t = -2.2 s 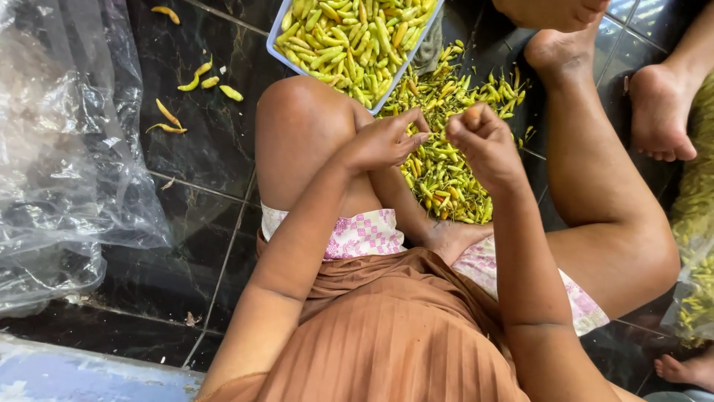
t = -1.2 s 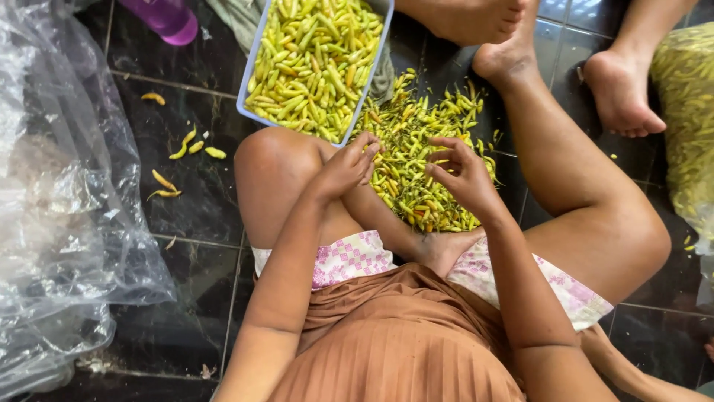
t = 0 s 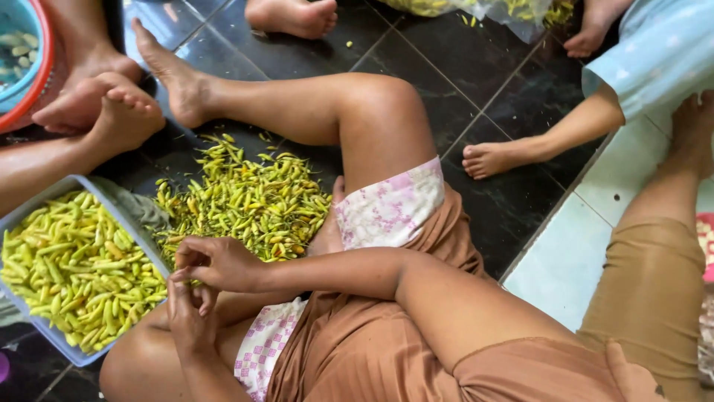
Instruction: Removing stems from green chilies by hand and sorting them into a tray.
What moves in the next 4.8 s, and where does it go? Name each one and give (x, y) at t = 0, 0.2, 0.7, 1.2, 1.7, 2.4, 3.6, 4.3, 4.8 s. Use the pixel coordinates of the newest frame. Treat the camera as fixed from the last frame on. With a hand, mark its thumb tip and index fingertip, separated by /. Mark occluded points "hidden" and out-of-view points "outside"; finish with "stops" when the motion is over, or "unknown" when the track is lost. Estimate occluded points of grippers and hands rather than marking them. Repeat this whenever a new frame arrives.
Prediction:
small yellow-green chili: hidden hidden hidden hidden (197, 253) (217, 260) hidden hidden hidden
left hand: (176, 277)/(193, 262) (181, 272)/(193, 253) (188, 264)/(197, 248) (179, 268)/(189, 253) (187, 258)/(185, 251) (183, 261)/(188, 257) (194, 260)/(202, 254) (205, 265)/(214, 258) (216, 262)/(222, 257)
right hand: (180, 278)/(183, 269) (180, 275)/(185, 268) (183, 274)/(183, 275) (193, 269)/(193, 267) (191, 262)/(195, 257) (188, 272)/(202, 270) (221, 246)/(206, 242) (230, 273)/(218, 270) (233, 270)/(226, 273)

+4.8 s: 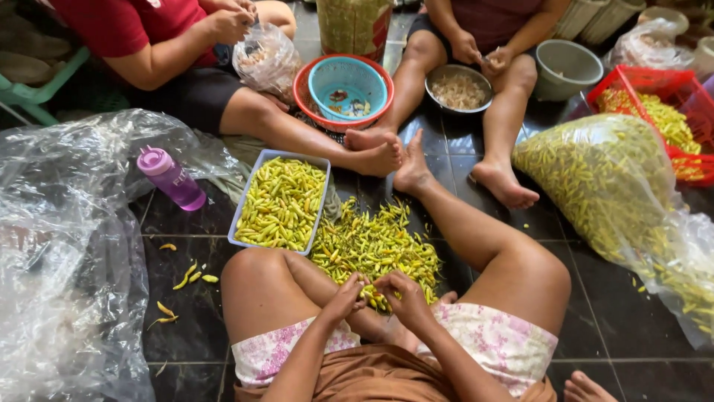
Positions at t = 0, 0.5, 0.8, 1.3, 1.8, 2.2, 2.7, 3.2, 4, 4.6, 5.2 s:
small green chili: hidden hidden hidden hidden hidden hidden hidden hidden (394, 259) (386, 248) (405, 258)
left hand: (364, 282)/(370, 283) (365, 282)/(372, 278) (361, 279)/(367, 275) (375, 276)/(377, 283) (379, 271)/(384, 261) (415, 276)/(416, 267) (403, 282)/(403, 268) (399, 297)/(415, 305) (410, 294)/(415, 298) (409, 292)/(419, 297) (401, 299)/(412, 302)
right hand: (381, 290)/(376, 287) (372, 294)/(369, 297) (370, 289)/(368, 293) (380, 287)/(383, 277) (390, 274)/(384, 272) (410, 256)/(403, 260) (420, 265)/(415, 265) (359, 207)/(358, 204) (389, 265)/(386, 253) (380, 252)/(374, 241) (407, 269)/(397, 251)

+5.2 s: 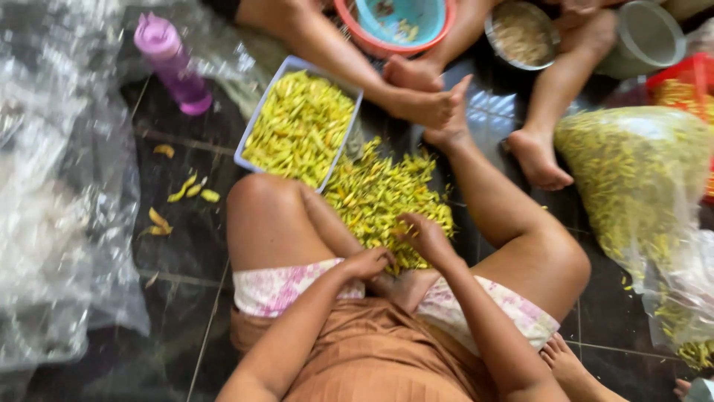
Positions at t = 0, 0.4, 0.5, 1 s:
left hand: (384, 265)/(393, 269) (369, 261)/(383, 263) stops
right hand: (402, 239)/(397, 219) (410, 246)/(406, 235) (410, 246)/(407, 237) (411, 262)/(407, 259)

